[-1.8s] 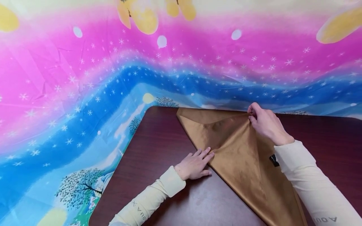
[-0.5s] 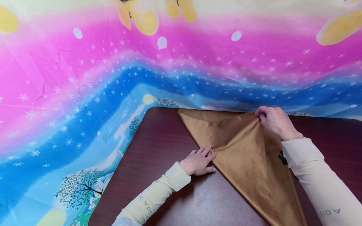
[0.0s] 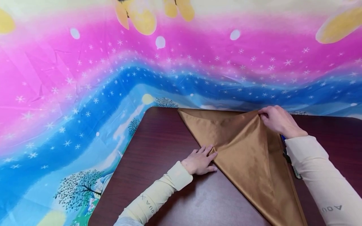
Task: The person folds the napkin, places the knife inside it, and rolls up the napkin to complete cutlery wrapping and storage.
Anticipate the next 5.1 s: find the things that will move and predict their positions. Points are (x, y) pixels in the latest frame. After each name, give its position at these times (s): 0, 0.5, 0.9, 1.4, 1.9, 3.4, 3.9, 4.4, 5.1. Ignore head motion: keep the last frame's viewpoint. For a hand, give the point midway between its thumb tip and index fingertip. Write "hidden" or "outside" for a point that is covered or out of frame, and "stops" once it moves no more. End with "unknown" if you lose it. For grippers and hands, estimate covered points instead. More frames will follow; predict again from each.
right hand: (263, 113) (265, 115) (268, 116) (272, 115) (275, 113) (275, 119) unknown

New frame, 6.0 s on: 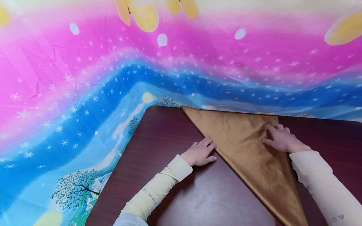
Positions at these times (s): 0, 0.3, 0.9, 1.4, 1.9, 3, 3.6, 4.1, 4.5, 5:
gold satin napkin: (253, 153) (253, 153) (253, 153) (253, 153) (251, 154) (249, 154) (243, 156) (237, 158) (232, 162) (227, 166)
left hand: (219, 151) (207, 142) (196, 131) (199, 131) (199, 132) (196, 134) (192, 142) (188, 151) (182, 163) (179, 175)
right hand: (267, 133) (268, 143) (267, 186) (264, 198) (267, 200) (275, 207) (280, 211) (282, 211) (285, 212) (289, 209)

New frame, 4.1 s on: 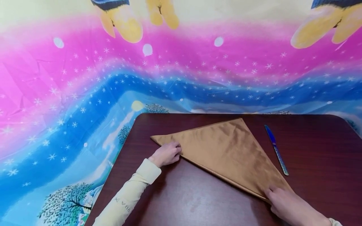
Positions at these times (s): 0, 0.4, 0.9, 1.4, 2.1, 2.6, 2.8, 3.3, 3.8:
gold satin napkin: (227, 158) (222, 161) (218, 166) (216, 168) stops
left hand: (180, 156) (175, 167) (172, 180) (172, 188) (174, 188) (170, 181) (170, 179) stops
right hand: (272, 204) (275, 204) (279, 201) (281, 203) (279, 204) (268, 196) (267, 194) (273, 189) (284, 158)

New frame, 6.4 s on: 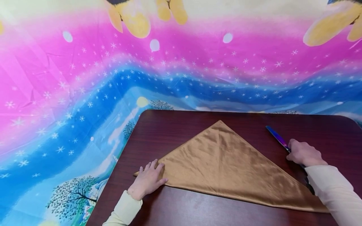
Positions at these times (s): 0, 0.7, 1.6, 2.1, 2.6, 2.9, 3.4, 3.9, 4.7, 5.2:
iridescent table knife: (287, 148) (283, 148) (273, 148) (262, 149) (255, 152) (250, 154) (243, 158) (236, 163) (228, 173) (225, 180)
right hand: (294, 154) (289, 155) (277, 153) (267, 154) (261, 157) (256, 158) (252, 162) (246, 166) (238, 176) (233, 179)

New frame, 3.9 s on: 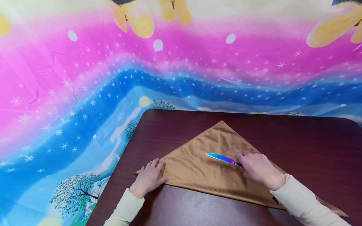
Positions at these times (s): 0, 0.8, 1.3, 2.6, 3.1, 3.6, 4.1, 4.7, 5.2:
iridescent table knife: (238, 164) (229, 173) (225, 180) (221, 186) stops
right hand: (247, 167) (239, 177) (234, 180) (231, 187) (230, 187) (231, 187) (246, 180) (266, 179) (275, 189)

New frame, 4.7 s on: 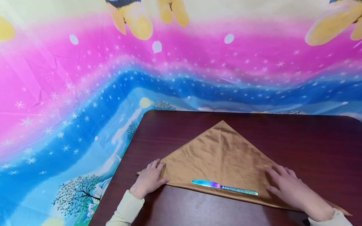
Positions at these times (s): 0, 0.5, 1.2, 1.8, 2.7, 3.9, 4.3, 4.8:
left hand: (168, 172) (168, 172) (144, 175) (142, 179) (147, 168) (151, 162) (151, 161) (154, 159)
right hand: (268, 179) (277, 189) stops

